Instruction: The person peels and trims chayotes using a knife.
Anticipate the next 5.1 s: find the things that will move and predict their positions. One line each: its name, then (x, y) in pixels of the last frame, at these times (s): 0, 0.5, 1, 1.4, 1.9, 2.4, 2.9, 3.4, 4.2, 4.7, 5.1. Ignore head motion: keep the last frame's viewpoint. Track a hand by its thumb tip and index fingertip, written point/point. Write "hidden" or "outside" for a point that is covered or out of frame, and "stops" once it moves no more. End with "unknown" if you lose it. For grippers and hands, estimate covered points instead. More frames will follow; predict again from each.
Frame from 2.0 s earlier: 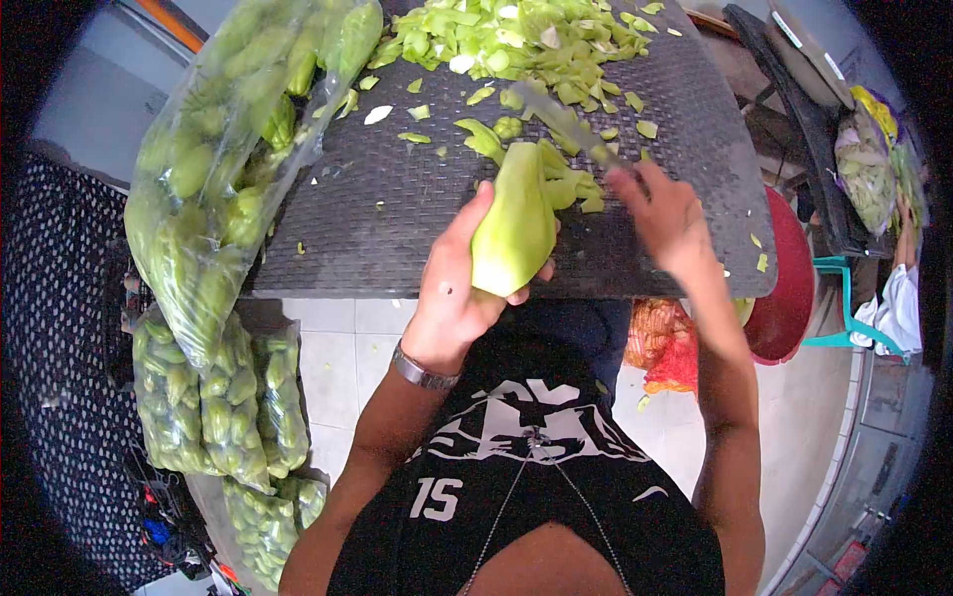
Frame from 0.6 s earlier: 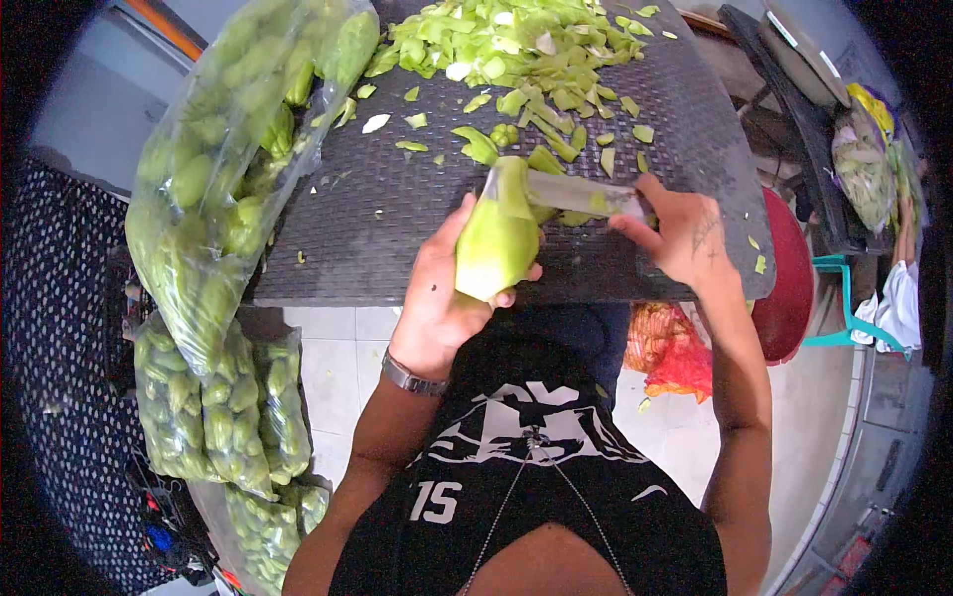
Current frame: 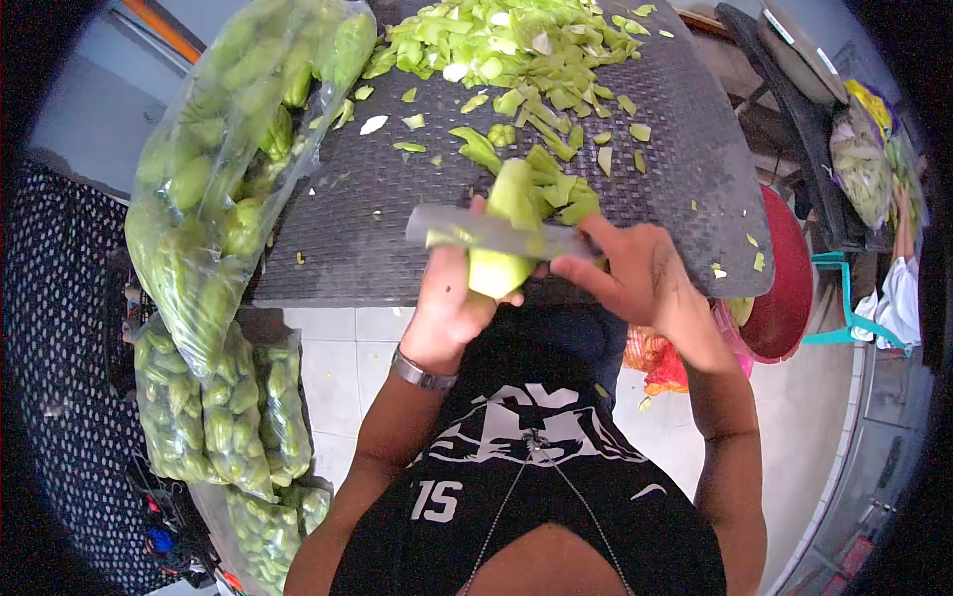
large kitchen knife: (514, 235) (580, 140) (469, 270) (506, 215) (497, 192) (541, 152) (502, 192) (477, 263) (569, 144) (495, 220) (599, 127)
peeled chayote: (506, 231) (503, 240) (497, 214) (490, 227) (488, 217) (501, 233) (488, 219) (513, 204) (513, 228) (519, 237) (504, 233)
left hand: (473, 205)/(519, 212) (467, 197)/(523, 204) (458, 183)/(506, 189) (440, 197)/(490, 194) (451, 186)/(505, 189) (461, 195)/(519, 208) (448, 185)/(499, 182) (488, 192)/(518, 176) (470, 196)/(537, 196) (494, 221)/(533, 213) (456, 195)/(531, 193)
right hand: (556, 267)/(594, 237) (611, 151)/(604, 215) (514, 303)/(548, 253) (550, 240)/(593, 224) (542, 253)/(563, 221) (582, 199)/(619, 182) (553, 240)/(577, 230) (531, 297)/(565, 247) (602, 186)/(603, 213) (548, 263)/(584, 225) (630, 142)/(619, 204)

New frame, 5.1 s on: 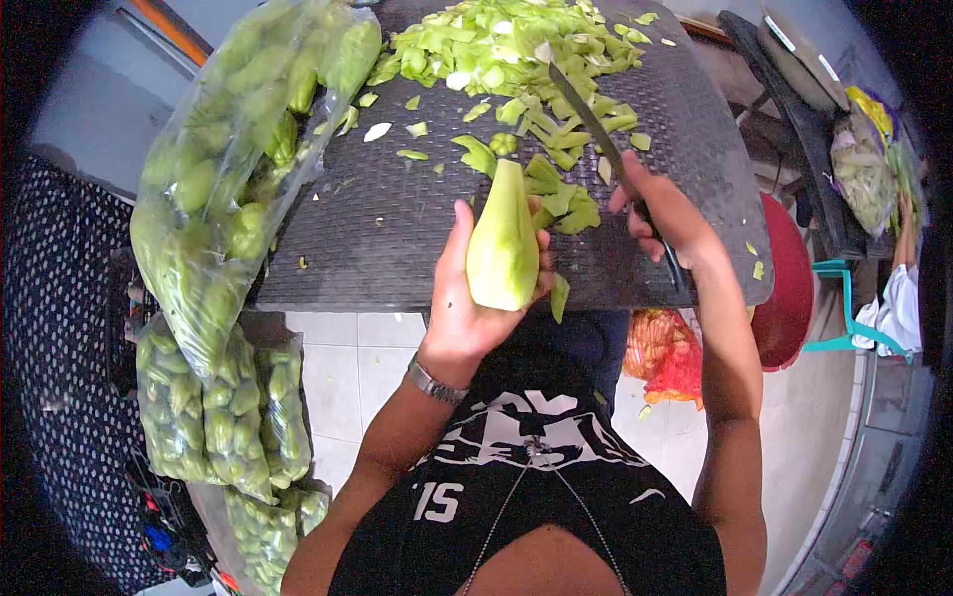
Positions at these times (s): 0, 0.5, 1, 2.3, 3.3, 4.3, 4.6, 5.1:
large kitchen knife: (599, 137) (478, 272) (493, 248) (469, 262) (580, 161) (526, 229) (531, 210) (522, 208)
peeled chayote: (503, 241) (512, 228) (512, 237) (504, 244) (473, 253) (476, 252) (477, 250) (459, 228)
left hand: (457, 204)/(530, 202) (480, 202)/(525, 204) (472, 204)/(509, 193) (461, 211)/(517, 214) (444, 213)/(484, 202) (442, 218)/(485, 222) (450, 203)/(448, 191) (426, 183)/(453, 170)
right hand: (629, 152)/(618, 213) (527, 313)/(562, 263) (540, 290)/(579, 251) (521, 293)/(556, 243) (618, 174)/(556, 241) (488, 306)/(506, 277) (488, 296)/(506, 265) (514, 265)/(514, 261)

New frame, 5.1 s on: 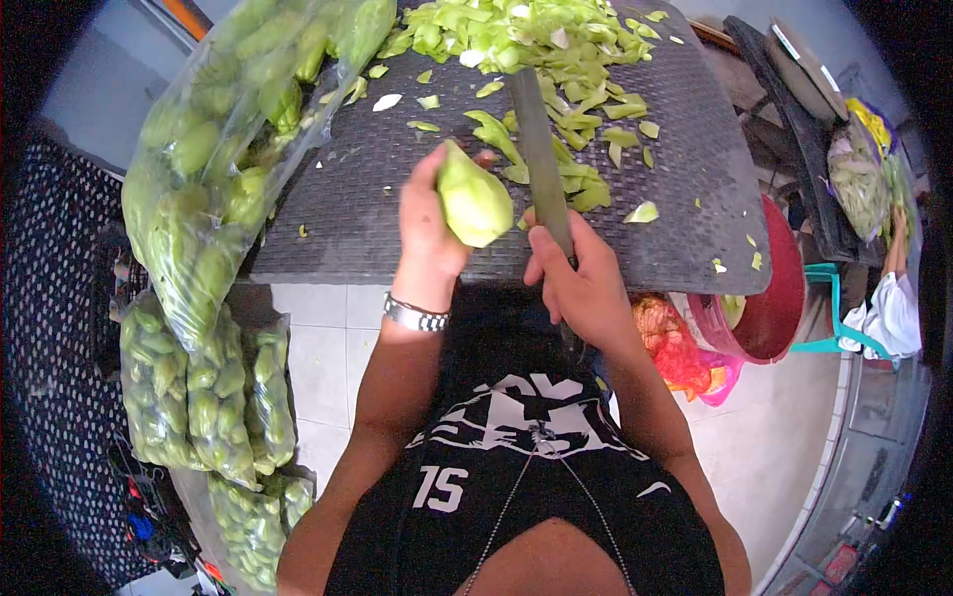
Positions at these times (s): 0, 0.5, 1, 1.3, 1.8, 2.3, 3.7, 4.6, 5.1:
large kitchen knife: (543, 179) (570, 179) (555, 207) (525, 194) (510, 205) (503, 213) (463, 243) (471, 217) (513, 217)
peeled chayote: (474, 198) (473, 203) (500, 202) (503, 205) (501, 204) (510, 219) (491, 230) (495, 224) (510, 223)
left hand: (443, 150)/(470, 140) (443, 163)/(490, 159) (471, 154)/(504, 158) (477, 157)/(510, 158) (465, 155)/(499, 160) (479, 162)/(504, 155) (440, 144)/(479, 173) (318, 112)/(336, 90) (527, 147)/(513, 139)
right hand: (534, 233)/(530, 232) (596, 241)/(554, 237) (583, 249)/(532, 251) (559, 264)/(528, 241) (532, 267)/(531, 241) (532, 267)/(523, 245) (514, 286)/(524, 237) (525, 255)/(541, 249) (535, 247)/(560, 249)

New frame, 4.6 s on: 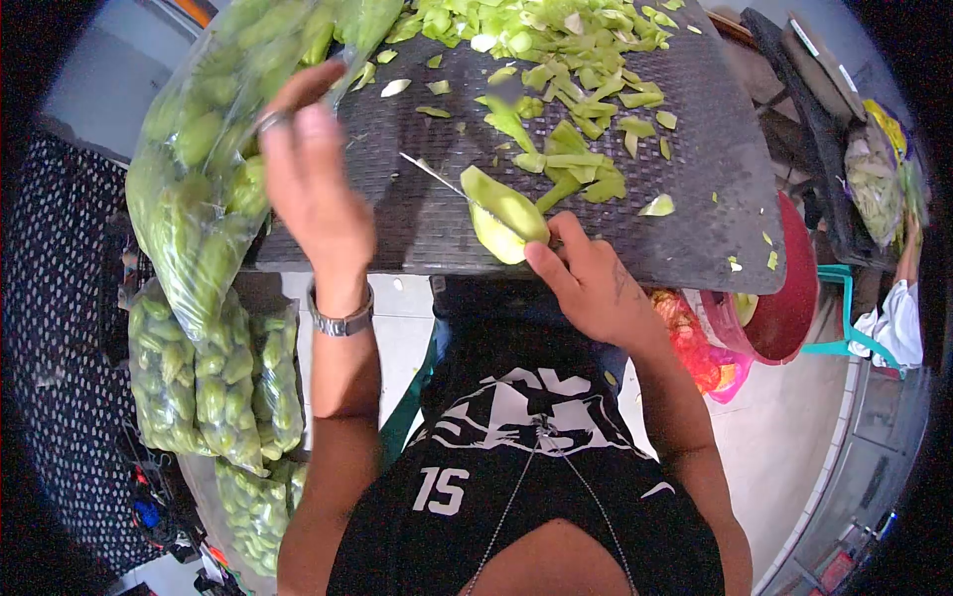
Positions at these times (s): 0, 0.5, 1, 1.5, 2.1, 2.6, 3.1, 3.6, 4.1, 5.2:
large kitchen knife: (479, 207) (524, 208) (520, 207) (513, 206) (522, 212) (525, 211) (538, 174) (642, 168) (626, 195) (570, 242)
peeled chayote: (505, 215) (520, 214) (521, 212) (517, 211) (524, 218) (510, 217) (490, 226) (535, 217) (502, 205) (493, 162)
left hand: (313, 100)/(335, 76) (539, 135)/(525, 126) (540, 146)/(527, 138) (460, 94)/(476, 92) (556, 130)/(553, 114) (552, 122)/(563, 109) (507, 232)/(467, 168) (546, 235)/(534, 188) (476, 165)/(514, 143) (438, 115)/(488, 96)
right hand: (535, 248)/(552, 242) (546, 240)/(572, 241) (540, 251)/(565, 254) (549, 269)/(563, 264) (547, 280)/(556, 277) (564, 266)/(571, 255) (567, 206)/(568, 232) (651, 212)/(628, 212) (618, 243)/(609, 230) (586, 299)/(597, 226)

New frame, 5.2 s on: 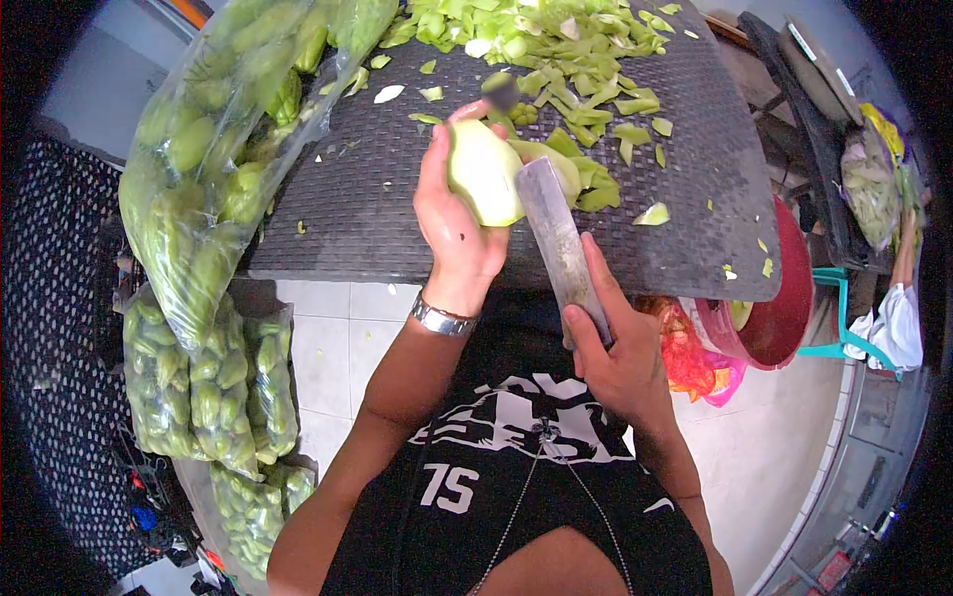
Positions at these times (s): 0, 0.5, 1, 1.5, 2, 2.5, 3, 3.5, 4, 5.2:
large kitchen knife: (563, 253) (561, 255) (558, 258) (553, 257) (552, 248) (521, 235) (509, 237) (507, 228) (614, 214) (639, 176)
peeled chayote: (485, 173) (494, 179) (492, 178) (494, 176) (493, 180) (473, 165) (463, 173) (466, 172) (455, 163) hidden
peeled chayote half: (554, 171) (554, 171) (554, 171) (554, 171) (554, 171) (554, 171) (554, 171) (554, 171) (554, 171) (575, 131)
left hand: (429, 126)/(481, 105) (452, 126)/(505, 119) (449, 124)/(502, 118) (453, 125)/(506, 119) (439, 141)/(509, 128) (416, 130)/(468, 105) (391, 138)/(454, 132) (396, 138)/(449, 130) (443, 140)/(453, 137) (582, 169)/(541, 135)
right hand: (579, 311)/(590, 238) (579, 310)/(592, 233) (577, 314)/(580, 240) (568, 316)/(571, 244) (567, 309)/(564, 239) (595, 307)/(544, 253) (587, 311)/(536, 253) (577, 309)/(533, 247) (612, 240)/(604, 214) (635, 196)/(629, 192)

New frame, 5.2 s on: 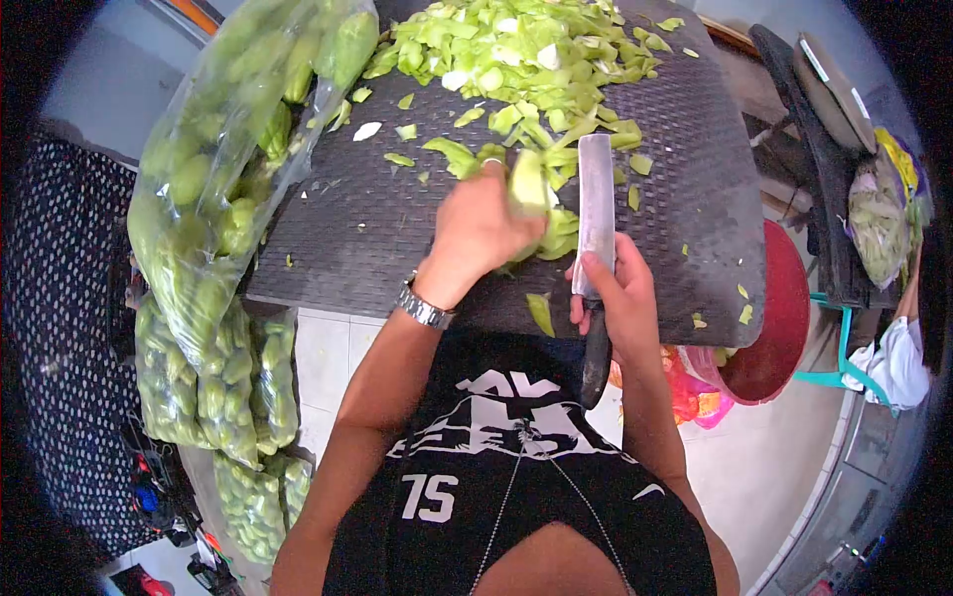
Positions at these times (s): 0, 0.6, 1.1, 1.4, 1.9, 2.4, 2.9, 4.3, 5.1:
large kitchen knife: (596, 231) (573, 227) (527, 236) (531, 241) (533, 238) (613, 154) (425, 186) (548, 144) (542, 250)
peeled chayote half: (527, 186) (466, 147) (441, 144) (443, 146) (454, 147) (445, 155) (456, 164) (438, 160) (458, 173)
left hand: (539, 219)/(501, 184) (433, 115)/(478, 114) (419, 107)/(465, 117) (428, 107)/(471, 119) (437, 107)/(473, 119) (431, 125)/(451, 120) (444, 145)/(481, 143) (439, 123)/(462, 128) (436, 132)/(485, 135)
right hand: (587, 254)/(585, 245) (573, 272)/(582, 226) (539, 288)/(550, 219) (540, 299)/(554, 229) (550, 290)/(565, 223) (566, 228)/(575, 185) (463, 239)/(526, 152) (556, 183)/(574, 173) (553, 312)/(567, 245)

